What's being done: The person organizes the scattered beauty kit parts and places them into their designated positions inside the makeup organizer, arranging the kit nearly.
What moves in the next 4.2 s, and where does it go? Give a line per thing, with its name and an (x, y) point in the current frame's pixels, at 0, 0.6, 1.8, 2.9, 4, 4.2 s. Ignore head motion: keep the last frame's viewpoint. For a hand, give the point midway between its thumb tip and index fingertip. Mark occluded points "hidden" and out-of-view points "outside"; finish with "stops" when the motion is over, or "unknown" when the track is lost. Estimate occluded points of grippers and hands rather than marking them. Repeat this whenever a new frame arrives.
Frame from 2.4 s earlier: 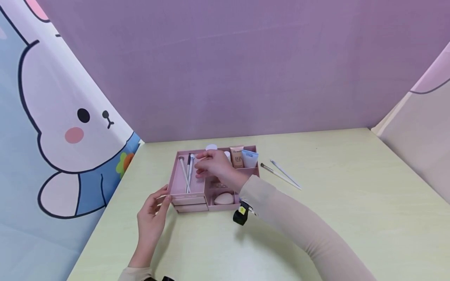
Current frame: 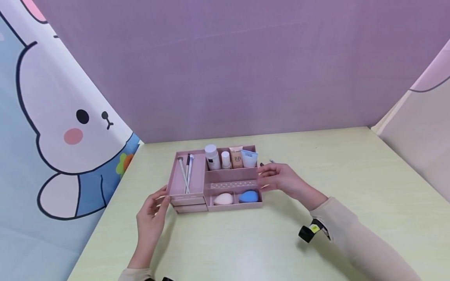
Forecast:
white makeup brush with flat brown tip: (279, 176) (279, 176) (281, 176) (279, 180) (271, 180) (269, 179)
right hand: (257, 178) (269, 176) (276, 175) (273, 176) (268, 173) (266, 172)

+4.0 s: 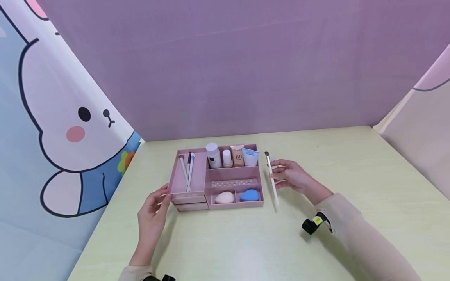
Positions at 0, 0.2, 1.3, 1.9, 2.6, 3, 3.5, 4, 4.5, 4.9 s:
white makeup brush with flat brown tip: (272, 179) (271, 177) (237, 180) (221, 181) (208, 174) (204, 170) (200, 165) (198, 164) (197, 163) (195, 171)
right hand: (269, 171) (267, 171) (234, 172) (218, 173) (205, 166) (202, 162) (199, 157) (197, 156) (196, 159) (197, 160)

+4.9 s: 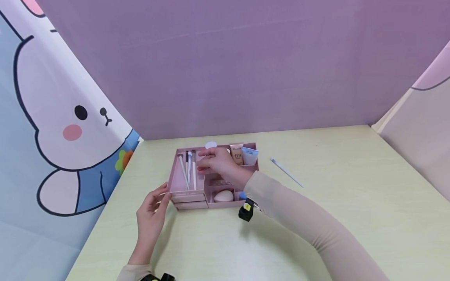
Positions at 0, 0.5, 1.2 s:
right hand: (196, 159) (204, 157) (236, 154)

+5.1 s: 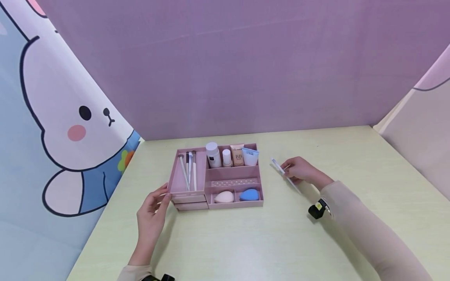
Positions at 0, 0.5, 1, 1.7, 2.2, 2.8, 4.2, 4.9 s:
pale blue makeup brush: (285, 176) (282, 177) (278, 175) (267, 174) (249, 173) (227, 175) (199, 163) hidden
right hand: (281, 173) (278, 172) (275, 171) (263, 169) (247, 169) (225, 170) (198, 158) unknown

